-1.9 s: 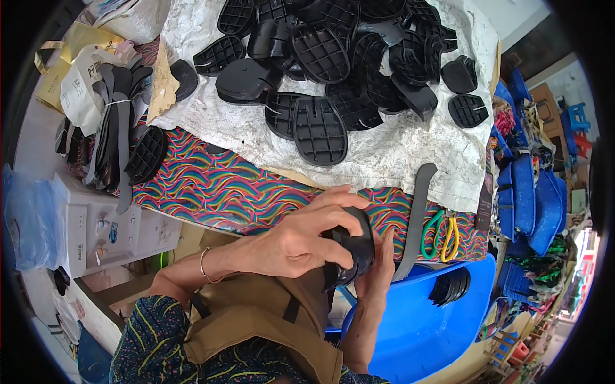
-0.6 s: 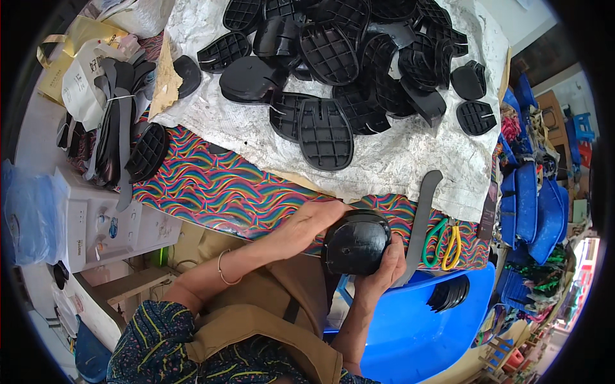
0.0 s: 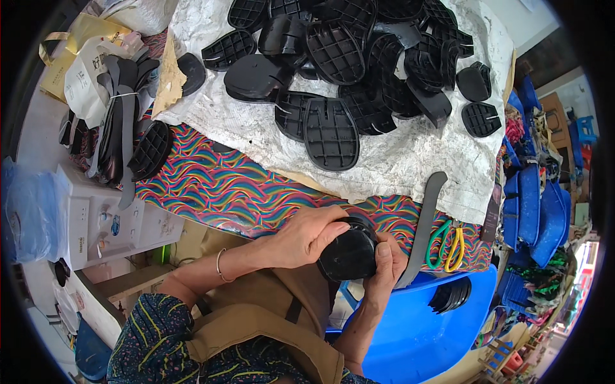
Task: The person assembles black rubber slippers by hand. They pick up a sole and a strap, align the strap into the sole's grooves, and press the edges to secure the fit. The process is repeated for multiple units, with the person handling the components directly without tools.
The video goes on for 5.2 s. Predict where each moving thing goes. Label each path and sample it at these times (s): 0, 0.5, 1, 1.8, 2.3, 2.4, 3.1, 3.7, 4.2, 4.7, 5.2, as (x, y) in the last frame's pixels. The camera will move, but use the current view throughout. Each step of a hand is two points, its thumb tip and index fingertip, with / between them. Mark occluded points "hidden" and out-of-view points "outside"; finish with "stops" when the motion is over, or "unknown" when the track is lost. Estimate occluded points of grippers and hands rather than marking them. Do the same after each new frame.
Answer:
black rubber heel piece with edge strip: (348, 250) (339, 259) (334, 262) (331, 239) (326, 244) (326, 244) (186, 161) (154, 146) (156, 153) stops
left hand: (346, 229)/(347, 220) (342, 232)/(339, 238) (336, 242)/(343, 241) (336, 221)/(357, 201) (337, 244)/(361, 214) (337, 237)/(359, 210) (226, 189)/(210, 114) (157, 150)/(152, 113) (215, 169)/(223, 152) (251, 189)/(260, 183) (361, 222)/(370, 222)
right hand: (383, 242)/(366, 236) (378, 242)/(356, 240) (371, 239)/(350, 241) (367, 246)/(356, 224) (362, 233)/(348, 223) (364, 242)/(349, 222) (332, 222)/(328, 208) (388, 248)/(390, 236) (501, 240)/(511, 219) (499, 232)/(506, 217) (412, 224)/(427, 223)

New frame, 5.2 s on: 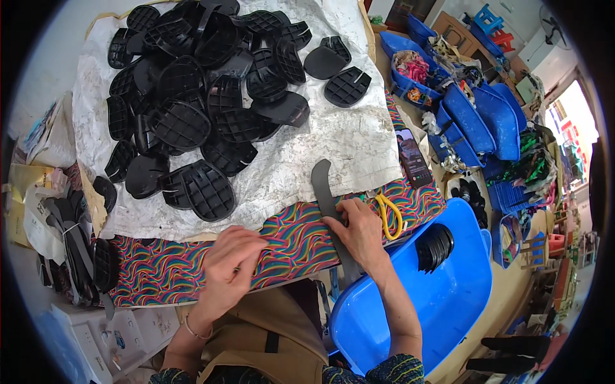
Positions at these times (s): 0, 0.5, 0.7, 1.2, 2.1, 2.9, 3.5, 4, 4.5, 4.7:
dark grey curved strip: (333, 223) (336, 220) (335, 219) (371, 212) (333, 285) (361, 268) (351, 289) (324, 254) (303, 257) (304, 258)
dark grey curved strip: hidden hidden hidden (334, 214) (320, 243) (333, 205) stops
left hand: (257, 249)/(263, 244) (302, 239)/(308, 231) (308, 233)/(316, 221) (316, 233)/(327, 215) (317, 242)/(318, 224) (331, 186)/(321, 163) (297, 229)/(313, 237) (310, 262)/(312, 255) (292, 245)/(294, 240) (292, 246)/(294, 239)
right hand: (328, 220)/(341, 210) (331, 216)/(341, 209) (332, 215)/(337, 214) (380, 215)/(376, 213) (346, 249)/(336, 252) (361, 265)/(352, 266) (332, 256)/(324, 263) (345, 248)/(337, 244) (427, 170)/(423, 149) (429, 161)/(433, 133)

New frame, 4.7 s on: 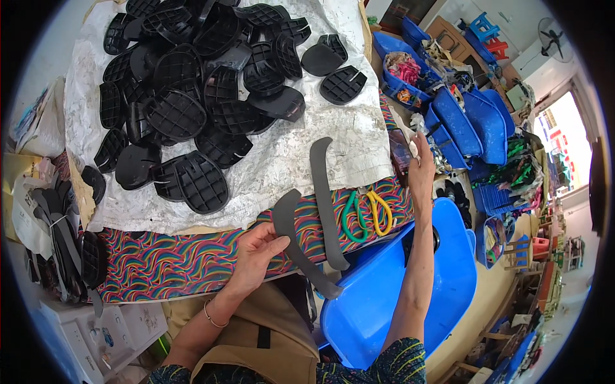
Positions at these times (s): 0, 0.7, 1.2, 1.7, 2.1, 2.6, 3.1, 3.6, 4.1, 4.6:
black rubber heel piece with grid: (203, 183) (203, 183) (204, 183) (148, 170) (220, 225) (237, 246) (249, 259) (261, 252) (262, 251) (260, 240)
dark grey curved strip: (296, 252) (298, 268) (264, 243) (261, 245) (275, 242) (296, 259) (290, 246) (289, 244) (290, 246) (294, 255)
left hand: (284, 240)/(286, 233) (225, 215)/(227, 208) (218, 190)/(199, 164) (131, 157)/(140, 149) (238, 269)/(221, 235) (235, 247)/(219, 220) (250, 253)/(237, 214) (257, 242)/(259, 228) (256, 239)/(261, 228) (251, 230)/(255, 216)
right hand: (417, 159)/(422, 133) (298, 245)/(285, 246) (261, 204)/(254, 197) (257, 205)/(253, 198) (287, 208)/(275, 203) (295, 242)/(287, 247) (286, 238)/(280, 233) (285, 239)/(281, 222) (287, 241)/(281, 218) (292, 266)/(284, 247)

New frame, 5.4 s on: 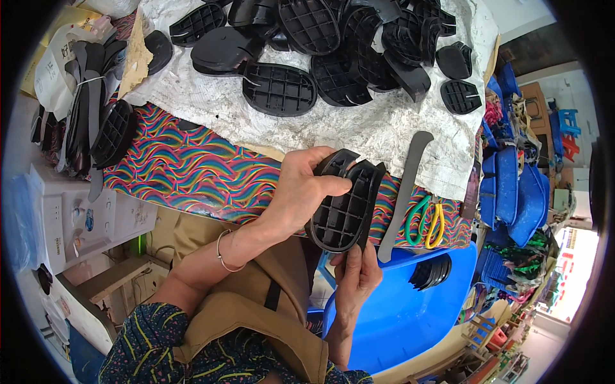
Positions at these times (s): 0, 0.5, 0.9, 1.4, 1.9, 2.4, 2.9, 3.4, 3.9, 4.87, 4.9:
black rubber heel piece with grid: (343, 202) (347, 205) (336, 226) (308, 235) (338, 245) (292, 245) (298, 252) (304, 270) (303, 259) (335, 227) (337, 228)
dark grey curved strip: (363, 238) (358, 241) (368, 235) (349, 232) (377, 236) (334, 241) (336, 256) (339, 260) (326, 240) (361, 192) (362, 192)
left hand: (347, 186)/(354, 168) (349, 187)/(352, 168) (335, 219)/(330, 194) (284, 198)/(288, 196) (233, 91)/(245, 70) (311, 254)/(341, 215) (292, 250)/(346, 217) (313, 273)/(339, 250) (311, 250)/(324, 225) (351, 211)/(359, 184) (354, 210)/(362, 183)
right hand: (355, 244)/(347, 234) (356, 246)/(343, 241) (359, 243)/(353, 232) (348, 258)/(359, 234) (377, 259)/(394, 233) (334, 262)/(344, 227) (368, 267)/(366, 260) (386, 267)/(393, 254) (356, 268)/(360, 259) (353, 246)/(350, 231) (354, 247)/(350, 230)

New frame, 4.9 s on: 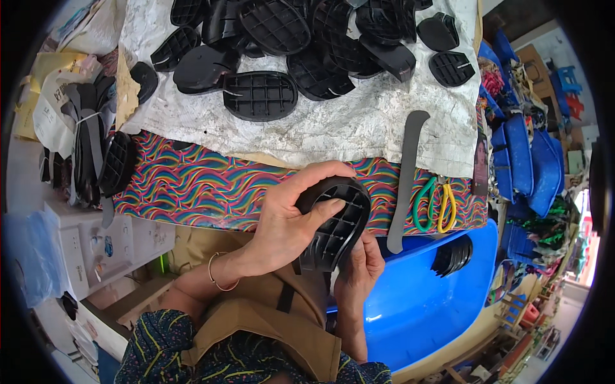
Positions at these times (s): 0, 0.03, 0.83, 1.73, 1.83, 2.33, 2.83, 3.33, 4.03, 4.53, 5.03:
black rubber heel piece with grid: (332, 224) (334, 224) (347, 219) (340, 228) (341, 227) (348, 223) (353, 224) (360, 234) (338, 231) (336, 229) (339, 226)
dark grey curved strip: (354, 184) (355, 184) (363, 182) (357, 188) (358, 187) (361, 181) (368, 187) (379, 212) (353, 199) (349, 204) (350, 194)
left hand: (342, 205)/(347, 176) (345, 204)/(349, 175) (350, 202)/(361, 176) (343, 211)/(355, 183) (345, 210)/(356, 182) (352, 204)/(361, 179) (356, 206)/(362, 180) (363, 222)/(375, 199) (341, 215)/(332, 187) (336, 219)/(329, 194) (343, 210)/(337, 180)
right hand: (356, 241)/(352, 225) (357, 241)/(352, 224) (370, 236)/(369, 219) (373, 256)/(371, 243) (365, 260)/(363, 246) (351, 255)/(349, 246) (347, 259)/(348, 239) (346, 264)/(349, 237) (370, 258)/(356, 229) (351, 245)/(353, 226) (360, 232)/(363, 217)

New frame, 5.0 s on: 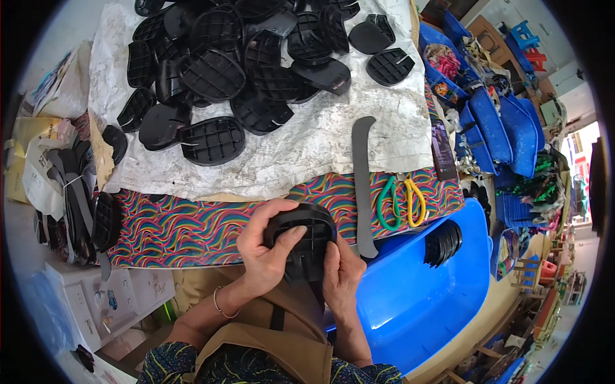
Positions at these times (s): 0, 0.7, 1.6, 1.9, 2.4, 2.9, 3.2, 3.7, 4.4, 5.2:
black rubber heel piece with grid: (302, 243) (309, 252) (342, 247) (346, 246) (340, 252) (325, 252) (306, 253) (300, 272) (295, 258) (303, 230)
dark grey curved strip: (306, 212) (312, 223) (354, 210) (357, 209) (353, 216) (338, 220) (320, 225) (314, 241) (313, 222) (312, 226)
left hand: (299, 228)/(286, 203) (314, 238)/(315, 212) (294, 216)/(322, 206) (319, 244)/(322, 221) (318, 239)/(320, 218) (323, 235)/(327, 214) (310, 240)/(317, 215) (314, 258)/(325, 215) (303, 242)/(310, 202) (305, 233)/(306, 213)
right hand: (326, 245)/(327, 230) (336, 233)/(334, 221) (385, 231)/(369, 217) (387, 233)/(375, 219) (376, 236)/(368, 224) (361, 237)/(352, 227) (338, 245)/(335, 229) (323, 244)/(318, 232) (330, 237)/(328, 218) (325, 233)/(324, 208)

